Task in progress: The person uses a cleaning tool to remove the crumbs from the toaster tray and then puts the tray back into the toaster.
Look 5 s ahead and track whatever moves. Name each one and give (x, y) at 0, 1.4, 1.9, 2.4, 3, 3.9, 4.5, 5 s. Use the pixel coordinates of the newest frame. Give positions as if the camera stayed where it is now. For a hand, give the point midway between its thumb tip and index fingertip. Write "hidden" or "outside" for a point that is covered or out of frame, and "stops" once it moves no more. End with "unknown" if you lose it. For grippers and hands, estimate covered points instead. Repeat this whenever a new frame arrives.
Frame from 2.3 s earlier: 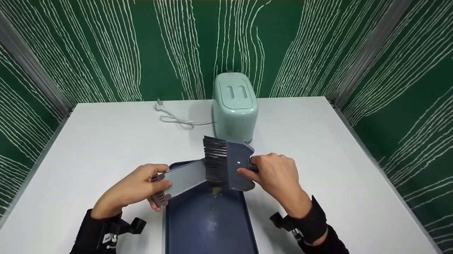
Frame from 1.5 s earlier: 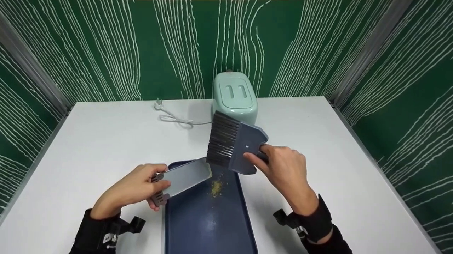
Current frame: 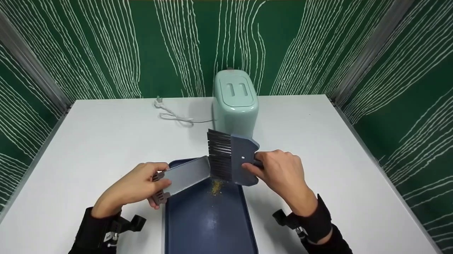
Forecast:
blue hand brush with black bristles: (237, 158) (240, 160) (233, 194) (216, 210) (223, 202) (237, 189) (226, 206) (222, 200)
metal toaster crumb tray: (183, 178) (183, 177) (183, 172) (187, 172) (189, 174) (187, 173) (191, 169) (197, 170)
left hand: (177, 181) (176, 182) (177, 179) (183, 180) (182, 182) (179, 181) (182, 178) (186, 179)
right hand: (263, 168) (267, 169) (262, 190) (247, 203) (250, 197) (262, 189) (255, 201) (250, 197)

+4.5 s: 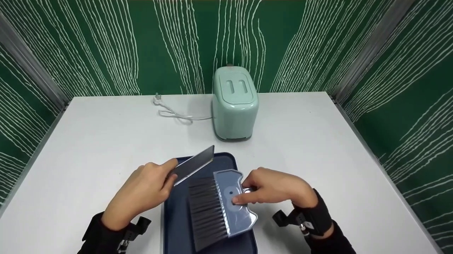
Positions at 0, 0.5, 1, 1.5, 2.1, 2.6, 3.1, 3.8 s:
blue hand brush with black bristles: (226, 205) (222, 198) (229, 186) (235, 183) (236, 177) (235, 182) stops
right hand: (255, 200) (250, 196) (254, 188) (261, 185) (263, 180) (261, 182) (264, 184) (261, 186)

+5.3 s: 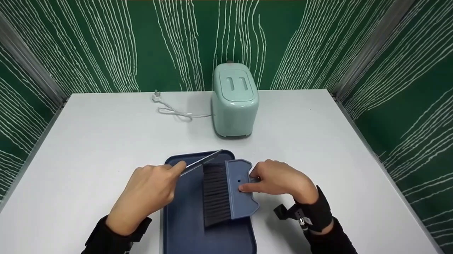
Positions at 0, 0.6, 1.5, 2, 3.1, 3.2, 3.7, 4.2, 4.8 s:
blue hand brush with black bristles: (233, 190) (233, 180) (243, 127) (236, 132) (241, 130) (239, 132) (234, 138) (237, 159) (238, 171)
metal toaster crumb tray: (196, 165) (188, 158) (185, 156) (186, 155) (187, 157) stops
right hand: (261, 186) (261, 180) (269, 146) (264, 150) (269, 148) (268, 149) (265, 153) (270, 165) (269, 172)

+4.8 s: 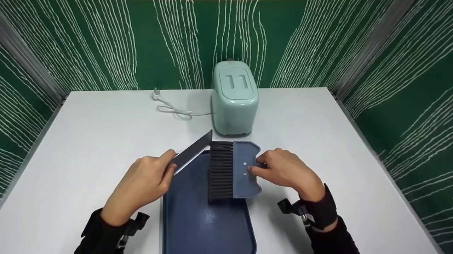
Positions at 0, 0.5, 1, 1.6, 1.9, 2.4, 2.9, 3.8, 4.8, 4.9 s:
blue hand brush with black bristles: (238, 169) (238, 169) (240, 168) (239, 175) (243, 168) (241, 170) (232, 184) (245, 165) (234, 186) (233, 187)
metal toaster crumb tray: (189, 154) (189, 154) (194, 156) (193, 156) (194, 156) (196, 157) stops
right hand: (269, 170) (270, 171) (268, 171) (269, 177) (272, 172) (271, 172) (262, 183) (275, 170) (264, 184) (263, 185)

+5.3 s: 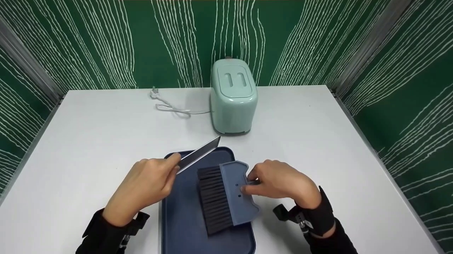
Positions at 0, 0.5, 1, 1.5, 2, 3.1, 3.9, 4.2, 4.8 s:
blue hand brush with black bristles: (231, 194) (243, 179) (259, 161) (277, 142) (292, 137) (300, 136) stops
metal toaster crumb tray: (195, 157) (194, 156) (193, 154) (194, 154) (194, 153) (195, 154) (188, 148) (189, 146) (188, 143)
left hand: (182, 167) (182, 167) (182, 165) (182, 165) (183, 165) (185, 164) (186, 159) (185, 157) (189, 153)
right hand: (261, 189) (272, 180) (288, 166) (303, 151) (317, 144) (320, 145) stops

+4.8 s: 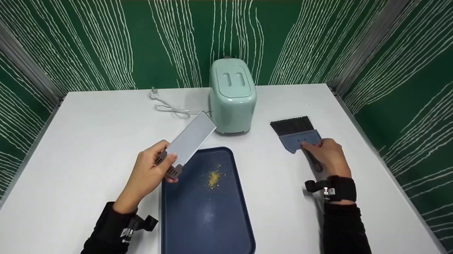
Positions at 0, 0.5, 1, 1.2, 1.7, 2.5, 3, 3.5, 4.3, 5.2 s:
metal toaster crumb tray: (187, 144) (193, 142) (207, 142) (210, 144) (210, 146) (216, 143) (234, 151) (245, 160) (243, 157) (239, 150)
left hand: (188, 154) (195, 154) (210, 156) (213, 157) (217, 163) (222, 160) (216, 178) (220, 158) (236, 109) (246, 96)
right hand: (318, 146) (307, 135) (255, 141) (230, 154) (215, 164) (225, 155) (244, 162) (260, 174) (254, 167) (249, 159)

